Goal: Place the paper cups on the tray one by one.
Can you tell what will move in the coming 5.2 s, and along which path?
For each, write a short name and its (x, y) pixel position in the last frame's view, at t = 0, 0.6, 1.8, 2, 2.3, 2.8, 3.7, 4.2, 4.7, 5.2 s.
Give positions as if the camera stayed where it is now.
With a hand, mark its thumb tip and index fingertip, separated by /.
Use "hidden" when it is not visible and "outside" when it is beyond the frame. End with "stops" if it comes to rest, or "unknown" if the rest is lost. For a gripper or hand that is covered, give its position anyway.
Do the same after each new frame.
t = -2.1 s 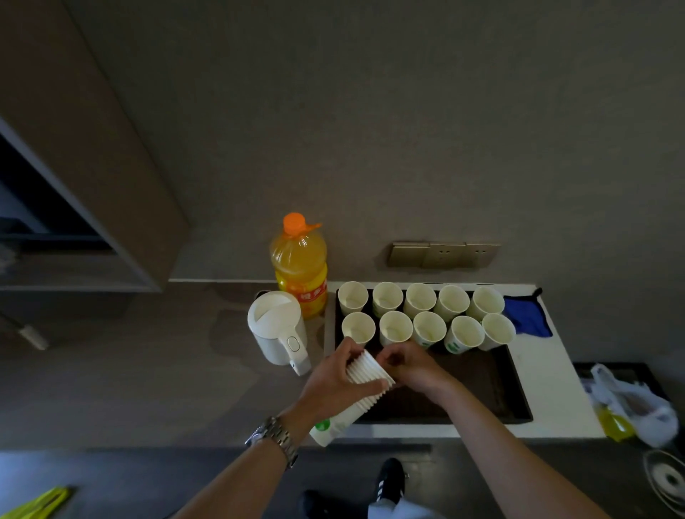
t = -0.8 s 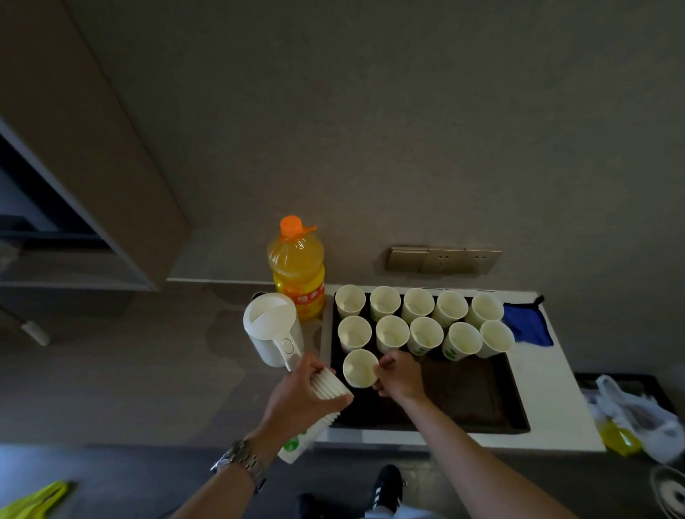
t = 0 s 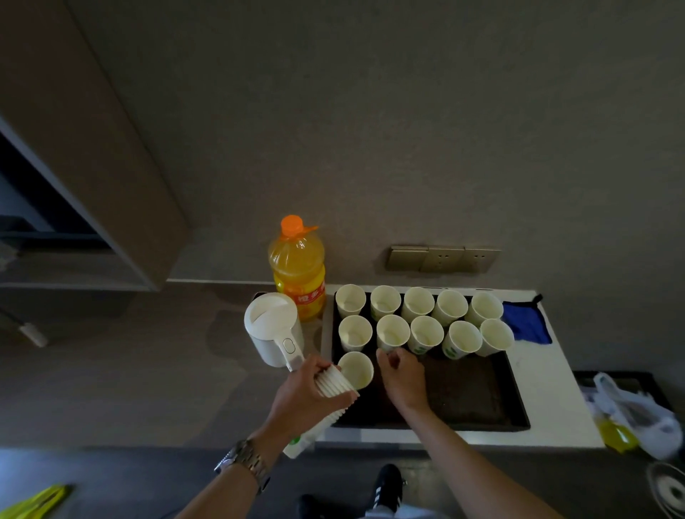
stack of white paper cups: (320, 411) (344, 404) (335, 404) (335, 403) (338, 399) (348, 394) (352, 405) (352, 406) (353, 403) (365, 390)
white paper cup: hidden hidden hidden hidden hidden hidden (451, 345) (438, 368) (434, 365) (444, 359)
left hand: (358, 399)/(331, 368) (383, 396)/(364, 365) (372, 378)/(353, 352) (372, 378)/(353, 352) (377, 374)/(356, 346) (392, 380)/(368, 338) (397, 398)/(373, 365) (397, 399)/(374, 367) (396, 394)/(372, 364) (407, 391)/(384, 349)
right hand: (379, 350)/(384, 367) (378, 381)/(378, 385) (417, 367)/(417, 370) (415, 369)/(415, 371) (410, 348)/(425, 352) (374, 371)/(369, 373) (464, 347)/(467, 345) (449, 379)/(452, 378) (444, 375)/(447, 377) (386, 352)/(390, 367)

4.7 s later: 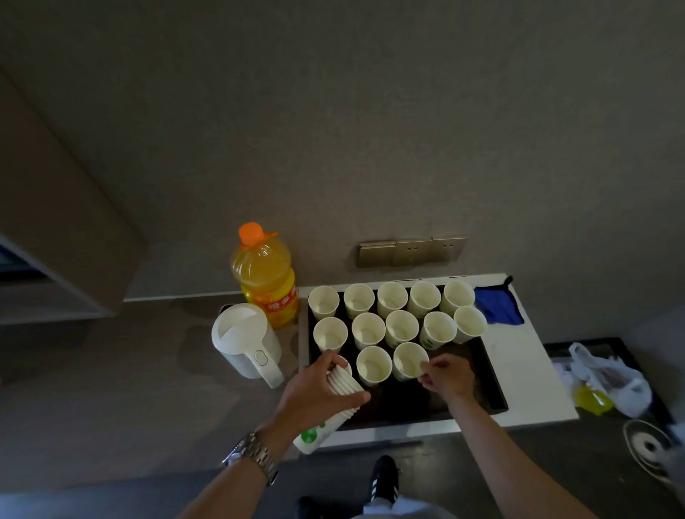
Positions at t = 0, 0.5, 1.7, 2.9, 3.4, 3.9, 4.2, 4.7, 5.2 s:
stack of white paper cups: (329, 410) (340, 396) (362, 393) (355, 398) (360, 382) (363, 376) (371, 375) (372, 381) (374, 381)
white paper cup: hidden hidden (455, 344) (449, 364) stops
white paper cup: hidden hidden hidden hidden hidden hidden hidden (492, 328) (490, 354)
left hand: (371, 396)/(346, 368) (382, 392)/(357, 351) (403, 391)/(375, 356) (395, 392)/(367, 356) (404, 386)/(377, 344) (403, 384)/(375, 339) (409, 387)/(382, 343) (414, 386)/(385, 348) (415, 387)/(387, 350)
right hand: (422, 367)/(425, 369) (360, 353)/(366, 368) (481, 345)/(479, 340) (461, 353)/(477, 358) (382, 365)/(386, 375) (384, 359)/(388, 366) (397, 364)/(400, 367) (516, 339)/(516, 337) (509, 362)/(511, 363)

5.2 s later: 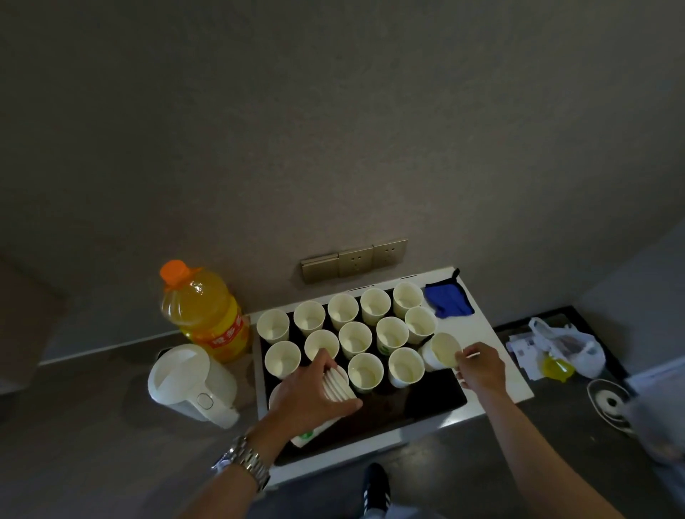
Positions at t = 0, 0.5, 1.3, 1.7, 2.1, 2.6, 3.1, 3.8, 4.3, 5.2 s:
stack of white paper cups: (323, 405) (325, 405) (316, 409) (299, 419) (273, 442) (230, 464) (228, 483) (238, 481) (272, 473) (305, 493)
white paper cup: hidden hidden hidden hidden hidden (307, 428) (300, 437) (291, 436) stops
left hand: (364, 404)/(335, 369) (365, 404)/(335, 372) (355, 405)/(328, 370) (340, 412)/(319, 374) (312, 438)/(292, 395) (272, 451)/(254, 409) (271, 469)/(252, 422) (283, 474)/(261, 422) (319, 482)/(289, 417) (345, 485)/(308, 445)
right hand: (460, 355)/(463, 356) (449, 353)/(459, 360) (420, 342)/(425, 344) (329, 404)/(330, 409) (308, 424)/(304, 423) (325, 414)/(336, 414) (318, 424)/(323, 430) (302, 417)/(317, 415) (300, 450)/(303, 455) (385, 397)/(385, 398)

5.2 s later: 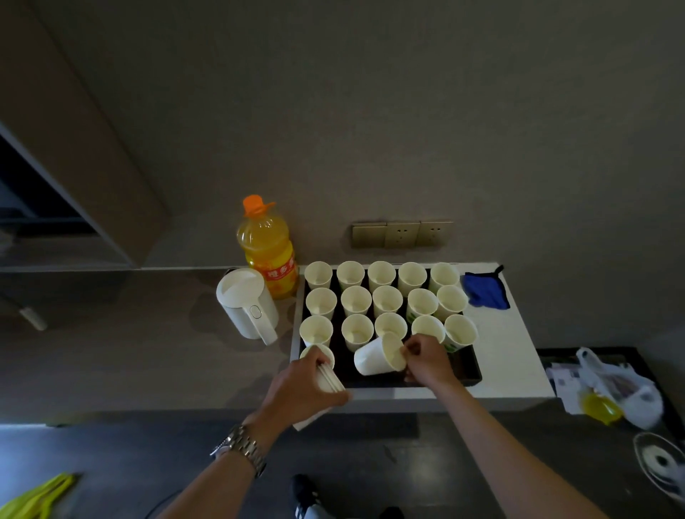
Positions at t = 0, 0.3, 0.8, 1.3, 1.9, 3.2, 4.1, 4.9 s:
stack of white paper cups: (320, 393) (321, 391) (318, 392) (321, 390) (341, 371) (342, 384) (338, 383) (353, 375)
white paper cup: (380, 355) (365, 362) (361, 360) (360, 361) (364, 357) stops
white paper cup: hidden hidden hidden hidden hidden (412, 356) (397, 360) (401, 357)
left hand: (354, 395)/(330, 361) (354, 392)/(329, 359) (350, 395)/(326, 361) (352, 394)/(329, 360) (373, 385)/(356, 347) (372, 388)/(358, 345) (369, 384)/(353, 345) (385, 398)/(371, 341)
right hand: (404, 348)/(404, 350) (385, 358)/(386, 364) (380, 358)/(379, 360) (378, 360)/(377, 363) (361, 366)/(361, 377) (435, 348)/(436, 351) (417, 359)/(415, 365) (368, 379)/(372, 388)

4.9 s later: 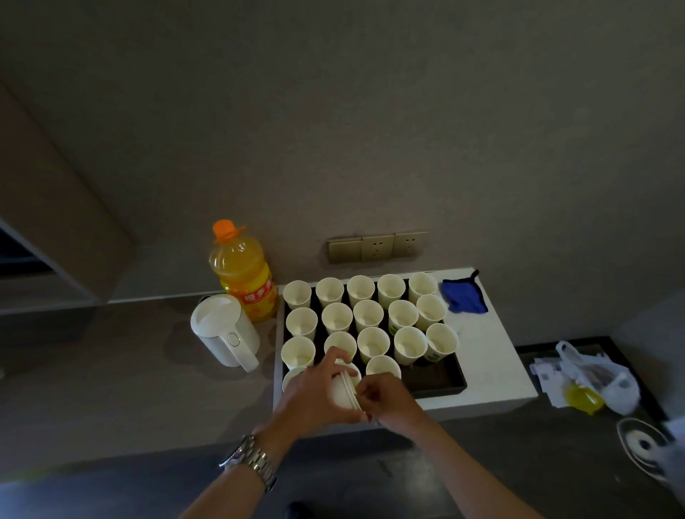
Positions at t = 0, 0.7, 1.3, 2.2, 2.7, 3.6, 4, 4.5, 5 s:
white paper cup: hidden hidden (416, 354) (422, 373) stops
white paper cup: hidden hidden (339, 390) (343, 390) (343, 392) (395, 393) (453, 369) (464, 375) (450, 368)
left hand: (370, 418)/(352, 360) (367, 416)/(347, 372) (367, 402)/(342, 365) (368, 404)/(342, 364) (368, 407)/(343, 364) (418, 420)/(403, 368) (429, 367)/(418, 341) (426, 379)/(417, 346) (428, 376)/(416, 343)
right hand: (353, 398)/(357, 408) (361, 396)/(361, 397) (439, 354)/(438, 354) (440, 370)/(443, 376) (430, 368)/(443, 377) (408, 394)/(407, 405) (481, 374)/(476, 384) (486, 380)/(484, 386) (466, 374)/(465, 379)

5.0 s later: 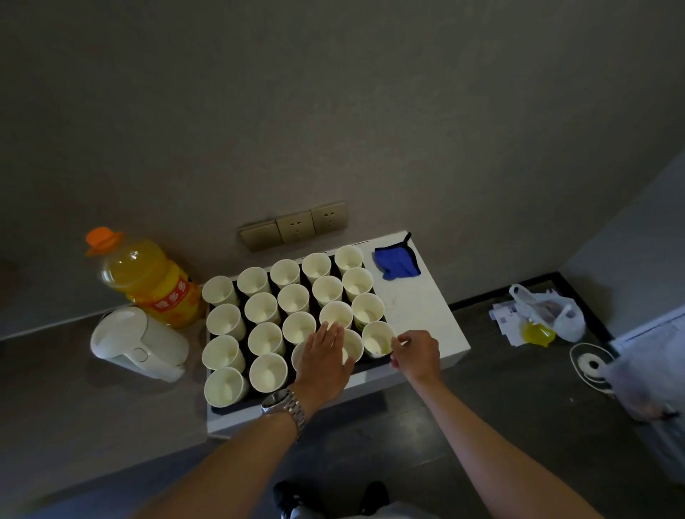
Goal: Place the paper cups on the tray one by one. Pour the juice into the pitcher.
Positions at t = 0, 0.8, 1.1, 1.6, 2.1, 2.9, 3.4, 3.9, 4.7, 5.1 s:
white lidded pitcher: (138, 342) (138, 342) (138, 342) (138, 342) (135, 339) (124, 355) (139, 359) (136, 358) (122, 357) (116, 359)
left hand: (352, 352)/(340, 320) (326, 329)/(326, 315) (262, 339)/(258, 349) (129, 336)/(123, 374) (110, 332)/(95, 331) (120, 333)/(100, 336) (133, 339)/(129, 323) (127, 335)/(131, 326) (50, 327)/(78, 317) (63, 238)/(64, 228)
right hand: (394, 342)/(393, 347) (356, 317)/(362, 315) (275, 331)/(282, 342) (169, 344)/(170, 350) (120, 366)/(147, 350) (64, 416)/(80, 410) (111, 397)/(157, 346) (108, 395)/(146, 347) (103, 395)/(148, 326) (103, 291)/(158, 250)

